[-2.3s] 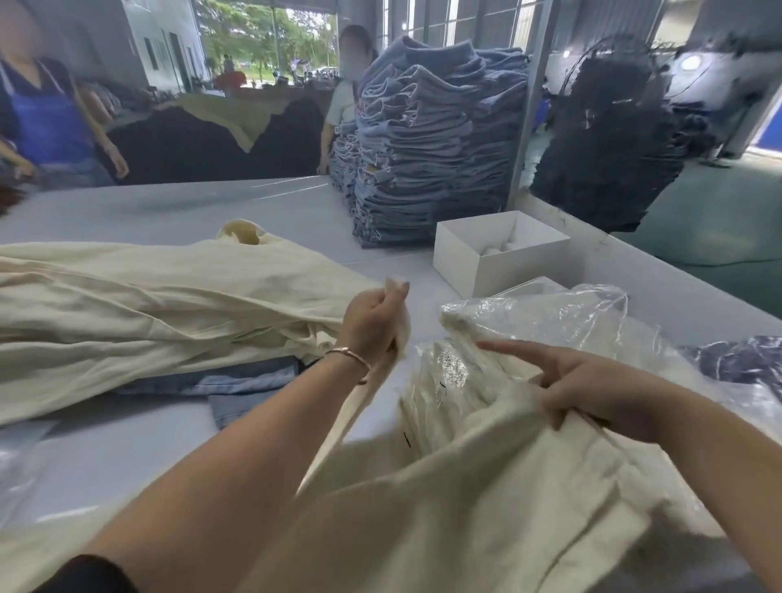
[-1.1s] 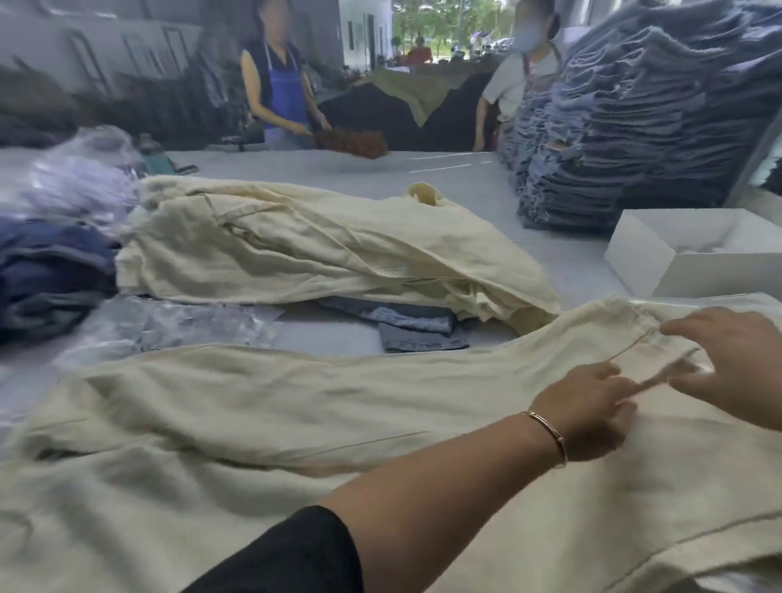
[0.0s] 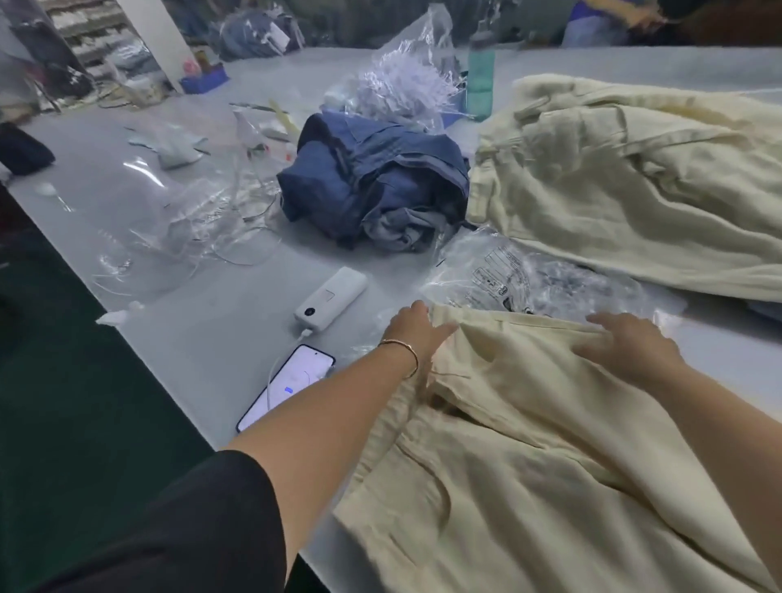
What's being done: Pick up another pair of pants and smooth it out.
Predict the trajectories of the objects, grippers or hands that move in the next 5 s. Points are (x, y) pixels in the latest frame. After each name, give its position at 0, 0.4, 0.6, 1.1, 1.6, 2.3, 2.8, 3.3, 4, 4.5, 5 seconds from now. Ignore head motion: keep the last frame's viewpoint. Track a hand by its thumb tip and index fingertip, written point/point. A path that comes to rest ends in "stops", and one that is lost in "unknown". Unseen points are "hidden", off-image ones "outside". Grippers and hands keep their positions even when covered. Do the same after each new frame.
cream pants: (562, 471) (568, 460) (590, 418) (604, 512) (572, 504) (549, 459) (660, 540) (735, 590) outside outside outside
left hand: (456, 323)/(426, 314) (472, 307)/(468, 308) (438, 243)/(462, 242) (389, 400)/(405, 401) (409, 398)/(380, 379) (393, 342)/(396, 326) (398, 344)/(398, 294) outside/(724, 557) outside unknown
right hand: (572, 348)/(588, 319) (638, 321)/(630, 313) (652, 307)/(678, 285) unknown

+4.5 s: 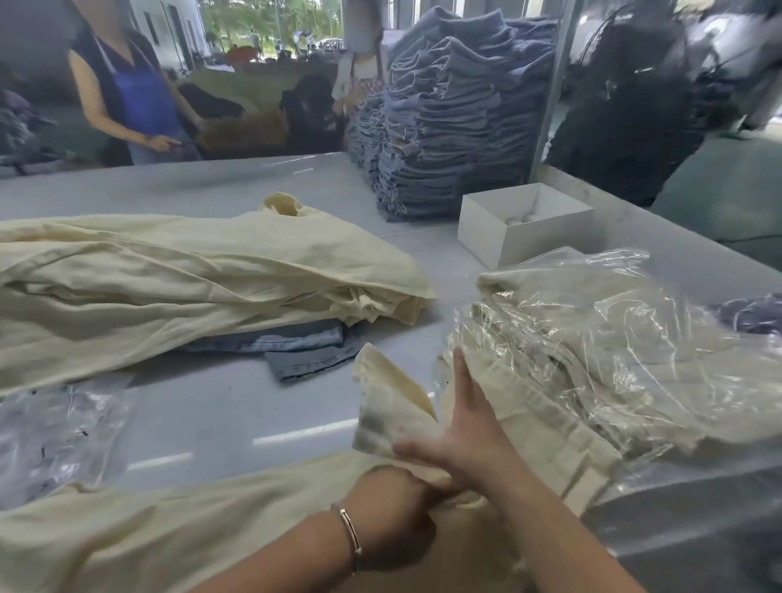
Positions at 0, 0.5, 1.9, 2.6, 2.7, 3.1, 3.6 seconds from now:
cream pants: (269, 520) (265, 546) outside outside outside outside (445, 490)
left hand: (427, 502)/(481, 465) (427, 553)/(434, 527) (547, 417)/(493, 424) (530, 414)/(540, 455) (547, 398)/(553, 435) (590, 357)/(567, 411) (593, 278)/(566, 279)
right hand: (391, 445)/(450, 346) (471, 495)/(474, 470) (565, 509)/(553, 499) (580, 521)/(551, 399) (594, 519)/(588, 375) (574, 503)/(560, 365) (664, 291)/(647, 297)

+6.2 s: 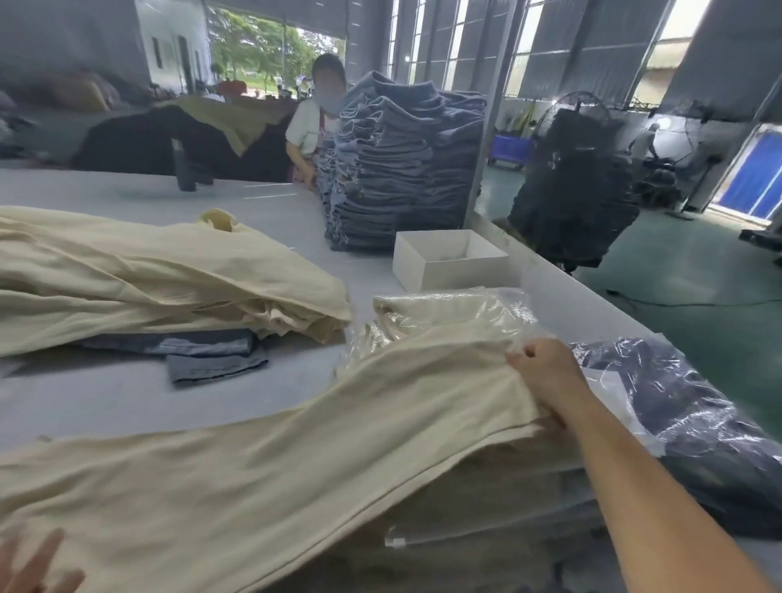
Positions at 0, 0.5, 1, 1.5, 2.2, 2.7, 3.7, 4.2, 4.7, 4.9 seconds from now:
cream pants: (244, 489) (217, 506) (185, 524) (150, 545) (23, 579) outside (21, 578) (2, 570) (36, 560) (38, 567)

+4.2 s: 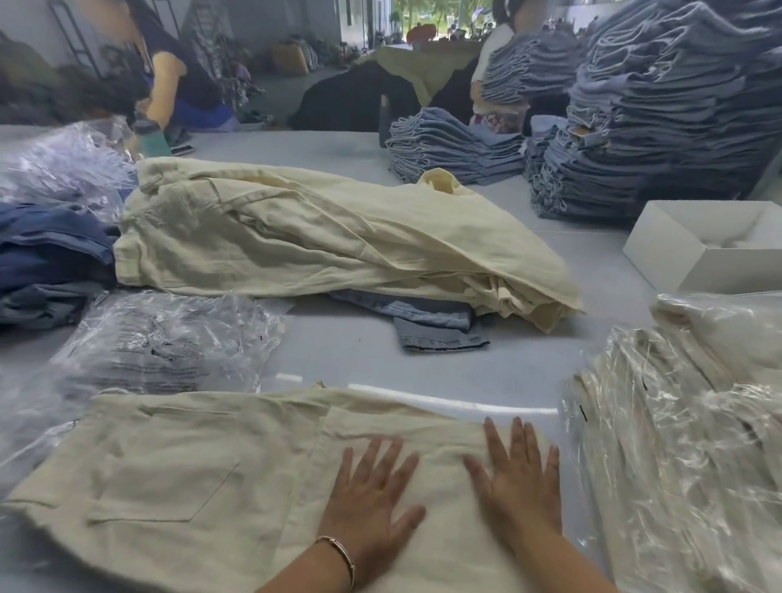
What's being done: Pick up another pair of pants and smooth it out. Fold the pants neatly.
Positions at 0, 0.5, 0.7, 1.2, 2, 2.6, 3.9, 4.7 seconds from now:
cream pants: (305, 489) (334, 496) (334, 502) (319, 486) (252, 523) (407, 532) (348, 492) (327, 550)
clear printed plastic bag: (165, 352) (165, 352) (165, 352) (165, 352) (165, 352) (165, 352) (165, 352) (145, 424)
left hand: (416, 513)/(407, 469) (278, 522)/(292, 502) (173, 523)/(187, 525) (93, 523)/(86, 540) (31, 459)/(23, 439) (346, 529)/(342, 477) (223, 563)/(204, 531) outside/(52, 578)
right hand: (471, 451)/(494, 411) (447, 507)/(445, 503) outside/(350, 574) (265, 565)/(281, 543) (329, 512)/(317, 492) (506, 526)/(550, 489) (372, 437)/(377, 429) outside/(328, 541)

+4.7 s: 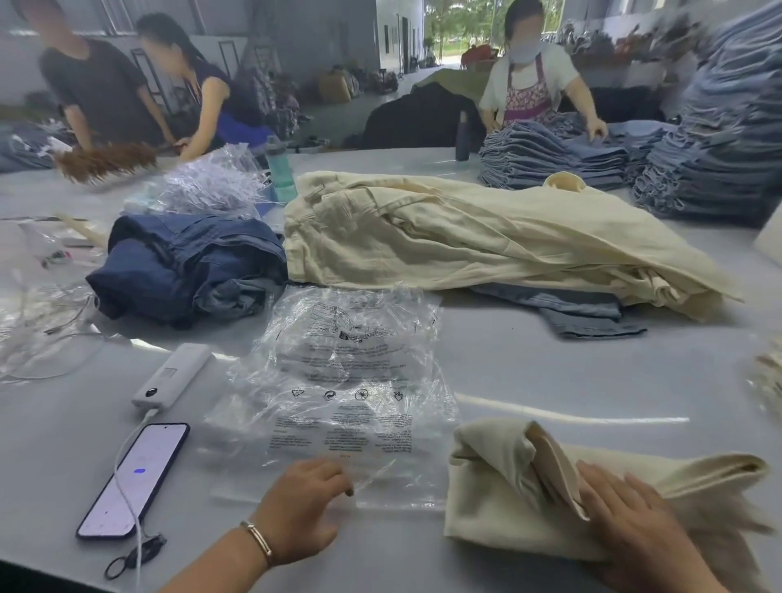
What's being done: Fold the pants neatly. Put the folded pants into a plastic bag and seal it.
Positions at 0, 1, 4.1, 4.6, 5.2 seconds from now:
cream pants: (580, 495) (563, 388) hidden hidden (572, 427)
clear printed plastic bag: (342, 397) (404, 385) hidden hidden (610, 443)
left hand: (336, 529)/(345, 506) (489, 410)/(494, 419) unknown
right hand: outside/(581, 486) (593, 403)/(578, 333) unknown

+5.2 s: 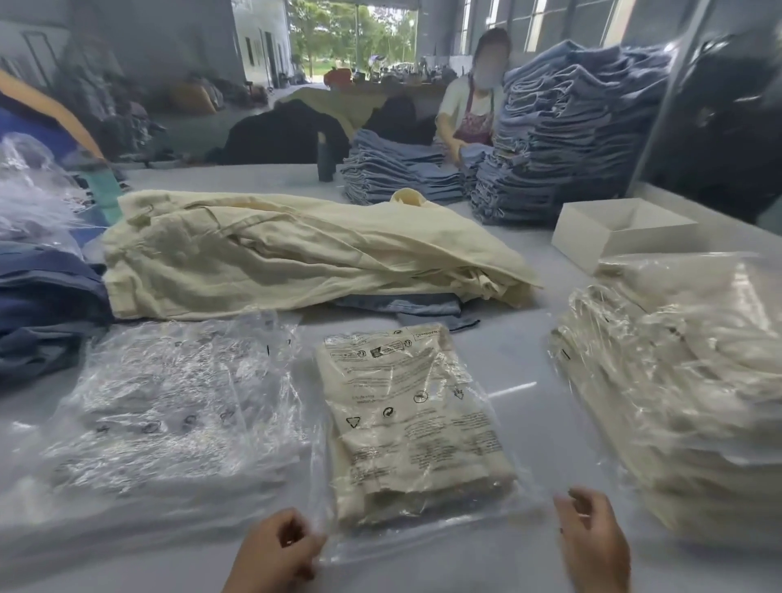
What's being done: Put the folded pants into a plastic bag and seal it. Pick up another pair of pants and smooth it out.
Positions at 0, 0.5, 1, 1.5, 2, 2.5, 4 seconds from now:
cream pants: (409, 422) (404, 431) (424, 449) (430, 453) (422, 447) (455, 416) (693, 291)
clear printed plastic bag: (413, 434) (407, 444) (433, 465) (435, 468) (426, 459) (459, 410) (688, 289)
left hand: (323, 536)/(299, 549) (280, 558)/(276, 554) (516, 562)/(527, 585) (397, 564)/(407, 587) (292, 487)/(283, 524) (425, 377)/(412, 396) (517, 381)/(516, 391)
right hand: (549, 493)/(562, 496) (541, 523)/(549, 530) (520, 575)/(531, 584) (536, 565)/(545, 572) (514, 463)/(543, 475) (516, 448)/(520, 434) (540, 359)/(523, 326)

